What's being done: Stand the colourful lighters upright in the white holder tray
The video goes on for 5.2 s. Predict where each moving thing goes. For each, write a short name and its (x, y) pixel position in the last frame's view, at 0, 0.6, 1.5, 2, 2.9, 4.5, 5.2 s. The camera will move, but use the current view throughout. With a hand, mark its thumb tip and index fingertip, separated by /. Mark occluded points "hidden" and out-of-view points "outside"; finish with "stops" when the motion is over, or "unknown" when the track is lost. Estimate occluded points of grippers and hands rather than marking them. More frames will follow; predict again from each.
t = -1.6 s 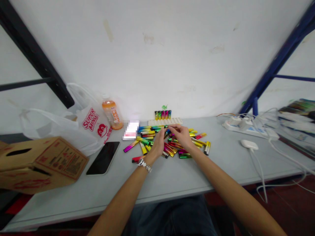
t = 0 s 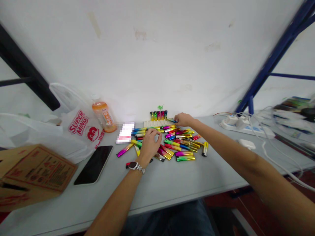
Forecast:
blue-gold lighter: (172, 120) (170, 115) stops
yellow-gold lighter: hidden hidden hidden (167, 129) (157, 136) (155, 137) (148, 116)
left hand: (161, 134)/(162, 136) (161, 135)/(161, 138) (162, 136)/(162, 139) (160, 136)/(161, 139) (152, 128)/(156, 140) unknown
right hand: (176, 124)/(175, 121) (172, 114)/(170, 114) (172, 116)/(169, 110) (169, 133)/(167, 130) (156, 140)/(155, 134) (155, 138)/(155, 135) (149, 114)/(148, 113)

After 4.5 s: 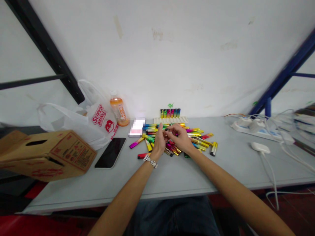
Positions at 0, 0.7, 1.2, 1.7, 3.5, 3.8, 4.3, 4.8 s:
yellow-gold lighter: (165, 132) (159, 112) stops
right hand: (166, 133)/(166, 130) (160, 110)/(159, 110) (158, 111)/(158, 112) (160, 115)/(157, 109) (171, 126)/(173, 134) stops

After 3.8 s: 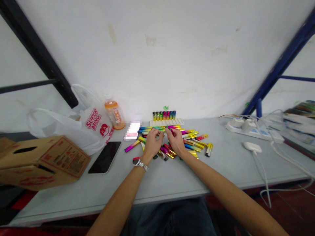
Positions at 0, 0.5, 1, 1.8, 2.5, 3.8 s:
magenta-gold lighter: (171, 130) (171, 132) (172, 131) (172, 127) (179, 114) (178, 114)
right hand: (166, 129)/(169, 137) (167, 130)/(169, 137) (167, 129)/(170, 137) (167, 126)/(168, 129) (180, 113)/(179, 112) (178, 119)/(176, 113)

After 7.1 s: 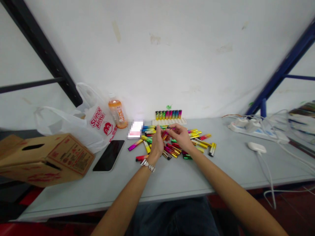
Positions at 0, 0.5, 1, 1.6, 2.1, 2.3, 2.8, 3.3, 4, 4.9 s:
red-pink lighter: (164, 132) (168, 115) stops
green-gold lighter: hidden hidden hidden hidden (165, 131) (165, 131) (169, 121) (175, 131) (174, 133) (174, 134)
left hand: (158, 125)/(167, 135) (165, 129)/(167, 137) (164, 129)/(167, 137) (163, 129)/(167, 137) (157, 128)/(162, 135) (156, 128)/(161, 135) (152, 126)/(159, 132) (158, 126)/(163, 134) (162, 127)/(166, 136) (162, 128)/(166, 137)
right hand: (166, 130)/(168, 129) (168, 113)/(168, 113) (167, 113)/(166, 114) (169, 116)/(167, 111) (167, 135)/(166, 130) (166, 136)/(166, 131) (165, 123)/(164, 125) (173, 125)/(176, 136) (172, 127)/(173, 137) (172, 128)/(173, 138)

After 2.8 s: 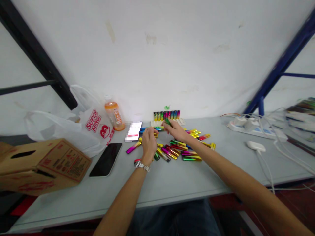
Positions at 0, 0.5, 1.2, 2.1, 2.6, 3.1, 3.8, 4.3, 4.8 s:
green-gold lighter: (168, 123) (174, 132) (173, 135) (173, 136) (173, 131) (171, 122) (170, 116) stops
left hand: (151, 128)/(157, 134) (156, 128)/(162, 136) (161, 129)/(165, 138) (160, 130)/(165, 139) (159, 129)/(164, 138) (159, 129)/(165, 139) (161, 131)/(166, 140) stops
right hand: (163, 125)/(162, 127) (171, 126)/(175, 138) (170, 129)/(172, 139) (171, 130)/(172, 139) (175, 123)/(167, 132) (169, 117)/(169, 117) (171, 114)/(169, 114) (172, 119)/(169, 111) (169, 114)/(168, 113)

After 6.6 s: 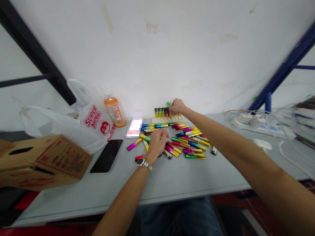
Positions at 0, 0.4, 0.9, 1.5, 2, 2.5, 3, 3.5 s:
green-gold lighter: hidden hidden hidden (171, 123) (169, 121) (164, 131) (161, 133) (163, 134)
left hand: (166, 129)/(168, 138) (166, 129)/(168, 139) (167, 129)/(169, 139) (166, 130)/(168, 139) (163, 128)/(165, 132) (170, 128)/(171, 135) (167, 129)/(163, 139) (170, 129)/(165, 141)
right hand: (170, 112)/(169, 111) (168, 111)/(169, 110) (170, 112)/(171, 111) (171, 124)/(169, 119) (169, 123)/(169, 122) (169, 132)/(165, 128) (170, 137)/(168, 135) (169, 137)/(169, 138)

